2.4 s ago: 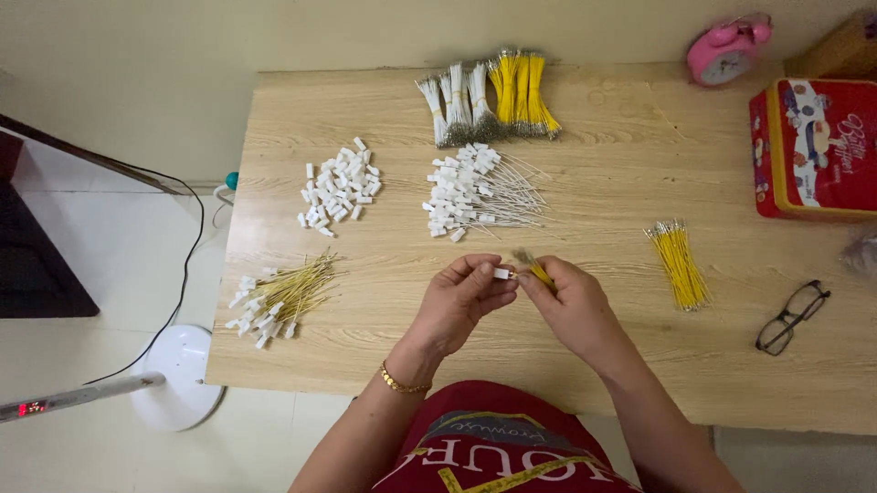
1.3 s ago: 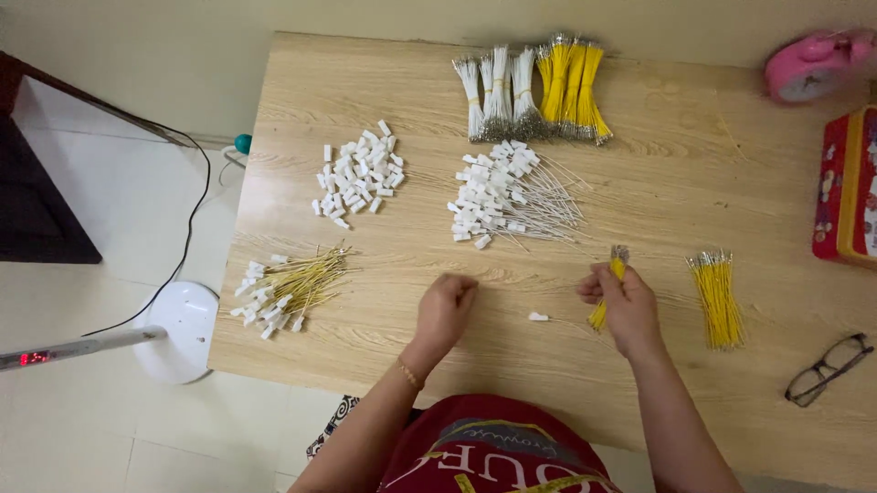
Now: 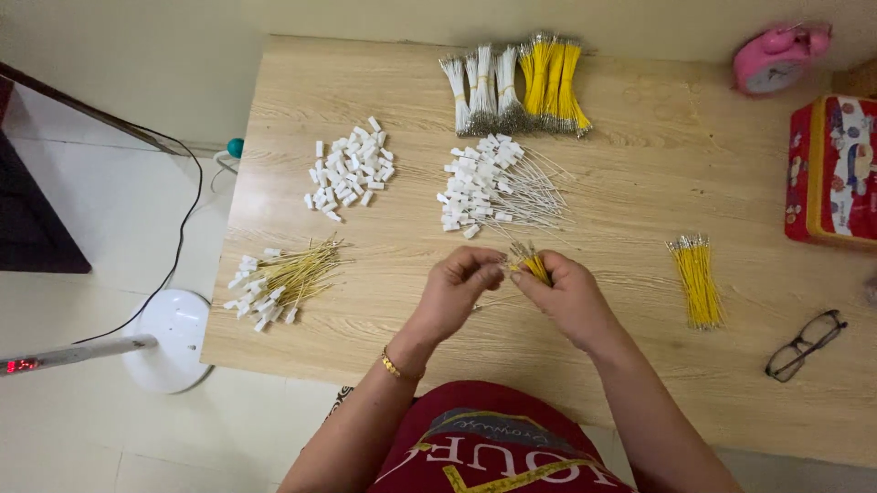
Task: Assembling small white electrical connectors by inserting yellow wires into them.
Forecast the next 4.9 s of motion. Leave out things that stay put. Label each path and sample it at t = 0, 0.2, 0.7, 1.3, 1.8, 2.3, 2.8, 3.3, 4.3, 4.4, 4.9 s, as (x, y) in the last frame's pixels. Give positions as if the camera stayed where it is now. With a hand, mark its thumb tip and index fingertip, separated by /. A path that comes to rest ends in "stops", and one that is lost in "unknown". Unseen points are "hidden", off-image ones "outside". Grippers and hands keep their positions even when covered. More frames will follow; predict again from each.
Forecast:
handful of yellow wires: (534, 267) (539, 273) (549, 275) (547, 275) (548, 272) (543, 272) (526, 279) (549, 265) (560, 266) (560, 264) (555, 272)
white connector with wire: (496, 270) hidden hidden hidden (506, 282) (514, 288) (511, 283) (477, 284) (482, 299) stops
white connector with wire: hidden hidden hidden hidden hidden hidden hidden hidden hidden (464, 223) (496, 257)
left hand: (498, 271)/(501, 258) (507, 277)/(509, 270) (511, 270)/(513, 263) (509, 275)/(512, 270) (497, 272)/(502, 254) (502, 279)/(508, 259) (499, 284)/(501, 269) (478, 296)/(483, 285) (460, 227)/(464, 222) (460, 232)/(464, 221) (483, 249)/(498, 244)
right hand: (517, 279)/(522, 283) (516, 284)/(525, 290) (529, 289)/(533, 280) (524, 286)/(530, 289) (527, 285)/(539, 281) (535, 293)/(536, 285) (518, 291)/(525, 291) (537, 268)/(533, 270) (539, 273)/(544, 280) stops

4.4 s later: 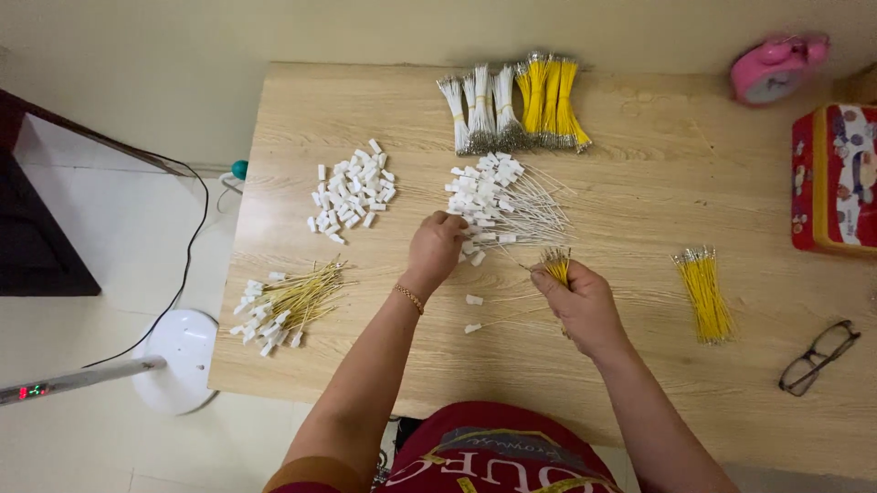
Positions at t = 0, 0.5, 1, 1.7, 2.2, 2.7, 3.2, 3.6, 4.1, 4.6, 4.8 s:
handful of yellow wires: (558, 271) (552, 280) (555, 288) (537, 287) (569, 264) (570, 270) (566, 271) (557, 287) stops
white connector with wire: (463, 230) (493, 265) (513, 295) (508, 296) (481, 295) stops
white connector with wire: hidden hidden hidden hidden hidden hidden (462, 236) (474, 249) (490, 268) (506, 288) (509, 292)
left hand: (460, 239)/(464, 228) (481, 257)/(496, 251) (499, 278)/(513, 277) (496, 279)/(508, 281) (483, 297)/(487, 295) (455, 248)/(455, 235) (465, 245)/(471, 227) (509, 286)/(514, 279) (507, 283)/(513, 273) (492, 276)/(505, 273) (496, 278)/(507, 275)
right hand: (534, 279)/(541, 288) (532, 284)/(536, 283) (540, 301)/(545, 299) (527, 303)/(537, 305) (561, 273)/(554, 276) (554, 273)/(562, 283) (538, 276)/(541, 269) (527, 294)/(530, 293) (533, 294)/(537, 299) (535, 306)/(540, 301) (534, 306)/(540, 304)

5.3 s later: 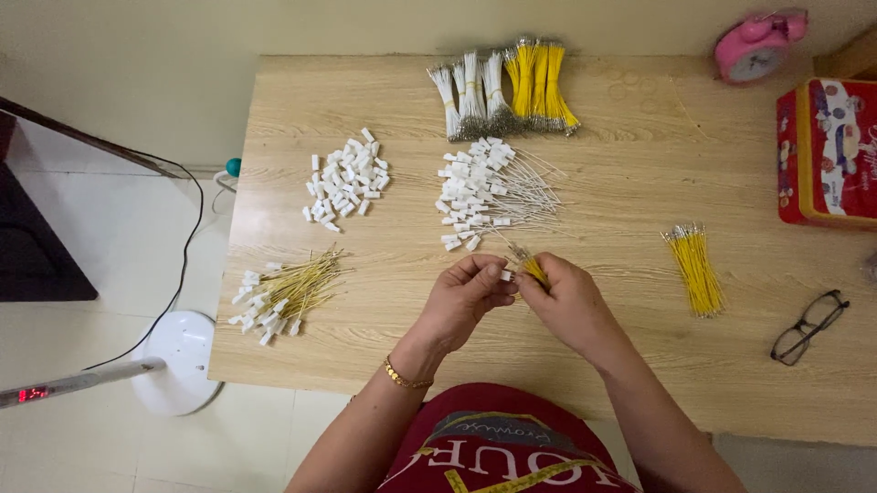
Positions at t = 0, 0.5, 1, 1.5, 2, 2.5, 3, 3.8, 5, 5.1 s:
handful of yellow wires: (533, 268) (519, 272) (575, 240) (553, 250) (541, 264) (544, 278) (542, 276) (523, 270) (554, 260) (550, 259)
white connector with wire: (506, 275) (501, 281) (490, 289) (490, 289) hidden hidden hidden hidden hidden hidden
white connector with wire: hidden hidden hidden hidden hidden (496, 278) (502, 279) (506, 282) (470, 287) (470, 287)
left hand: (495, 266)/(501, 263) (494, 277)/(495, 273) (484, 242)/(484, 228) (483, 233)/(484, 229) (506, 267)/(507, 258) (499, 279)/(496, 258) (490, 271)/(490, 253) (499, 278)/(494, 269) (447, 231)/(445, 217) (445, 233)/(443, 218)
right hand: (521, 282)/(526, 290) (511, 285)/(520, 291) (567, 240)/(559, 250) (533, 263)/(540, 265) (524, 276)/(528, 279) (524, 288)/(534, 287) (526, 292)/(535, 291) (516, 284)/(521, 286) (535, 263)/(539, 265) (531, 266)/(537, 265)

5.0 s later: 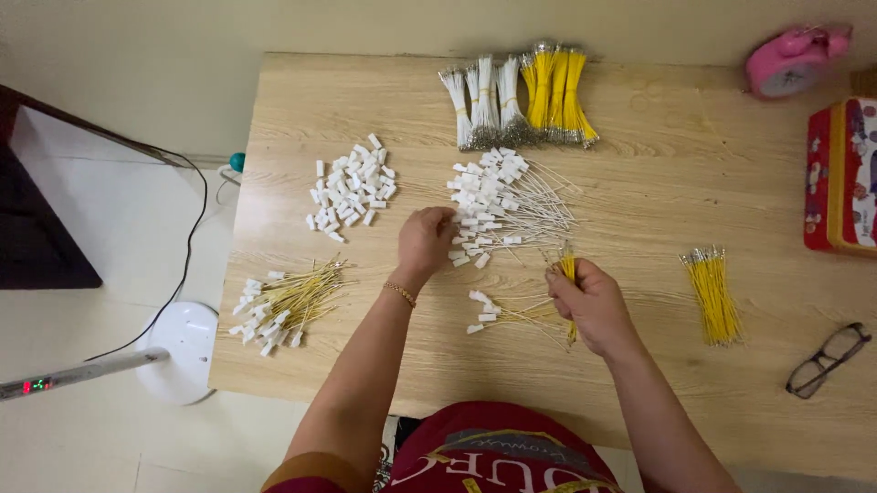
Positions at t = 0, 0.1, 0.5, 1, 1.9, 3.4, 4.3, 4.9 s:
handful of yellow wires: (569, 273) (564, 271) (572, 278) (554, 296) (564, 303) (535, 297) (588, 268) (588, 270)
white connector with wire: hidden hidden (452, 217) (466, 237) (503, 290) (505, 297) hidden hidden
left hand: (455, 231)/(452, 217) (452, 233)/(451, 218) (441, 230)/(448, 219) (511, 295)/(516, 282) (504, 297)/(503, 275) (504, 298)/(505, 289) (501, 250)/(502, 241) (521, 243)/(523, 229)
right hand: (547, 275)/(552, 277) (544, 277)/(550, 277) (545, 278)/(553, 281) (530, 307)/(533, 306) (538, 311)/(546, 311) (525, 307)/(532, 306) (575, 267)/(576, 273) (558, 272)/(562, 275)

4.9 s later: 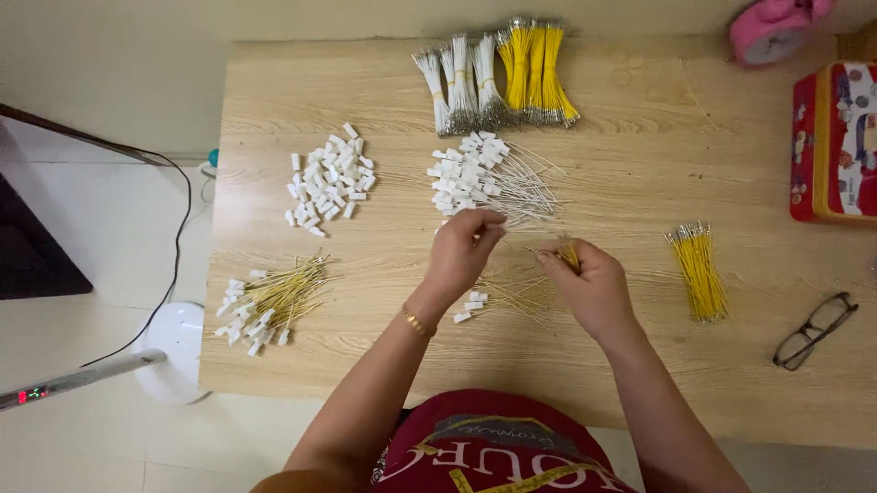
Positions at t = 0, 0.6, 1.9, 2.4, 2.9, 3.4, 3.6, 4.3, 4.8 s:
handful of yellow wires: (569, 257) (543, 288) (516, 281) (499, 288) (549, 265) (538, 284) (541, 292) (532, 299) (525, 286)
white connector with wire: (478, 233) (488, 280) (487, 288) hidden hidden hidden hidden hidden hidden
white connector with wire: hidden hidden hidden hidden (459, 222) (483, 279) (484, 288) stops
left hand: (504, 234)/(505, 219) (485, 282)/(490, 264) (489, 289)/(487, 279) (463, 229)/(460, 215) (468, 229)/(464, 217) (478, 286)/(479, 267) (477, 294)/(479, 274) (485, 302)/(487, 281) (485, 295)/(486, 278)
right hand: (540, 261)/(543, 264) (518, 300)/(528, 300) (506, 295)/(513, 291) (499, 297)/(502, 301) (531, 271)/(526, 263) (509, 297)/(513, 292) (513, 304)/(517, 300) (514, 311)/(518, 306) (508, 297)/(511, 295)

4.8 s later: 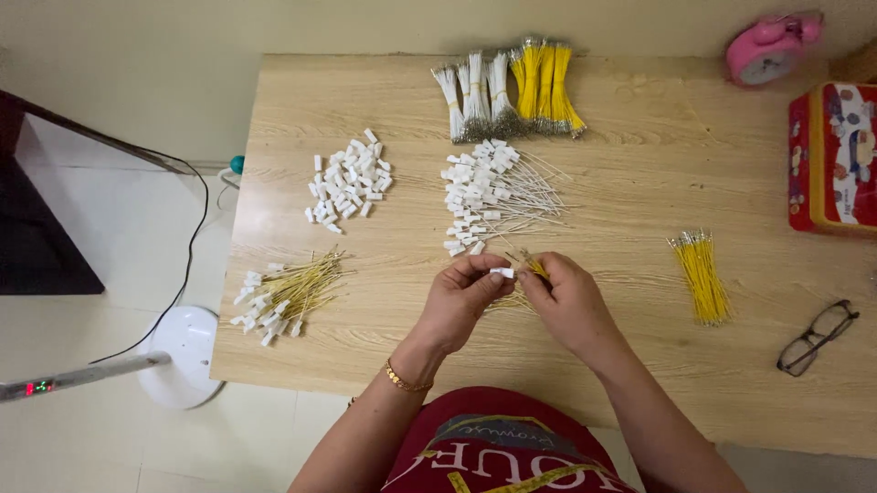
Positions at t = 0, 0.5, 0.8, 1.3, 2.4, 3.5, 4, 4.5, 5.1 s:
handful of yellow wires: (537, 268) (524, 269) (581, 247) (556, 252) (549, 273) (545, 269) (531, 271) (574, 248) (568, 240)
white connector with wire: (502, 273) (493, 277) (474, 278) hidden hidden hidden hidden hidden hidden
white connector with wire: hidden hidden hidden hidden hidden (502, 278) (506, 279) (471, 269) (476, 265)
left hand: (498, 279)/(500, 264) (494, 283)/(493, 268) (483, 282)/(485, 267) (460, 220)/(453, 204) (504, 273)/(509, 268) (494, 272)/(492, 252) (499, 276)/(496, 266) (480, 280)/(480, 269) (460, 202)/(458, 190)
right hand: (522, 279)/(524, 278) (518, 280)/(518, 287) (565, 249)/(558, 256) (546, 251)/(538, 257) (522, 284)/(521, 277) (533, 283)/(529, 287) (520, 282)/(523, 285) (565, 254)/(557, 252) (550, 243)/(550, 243)

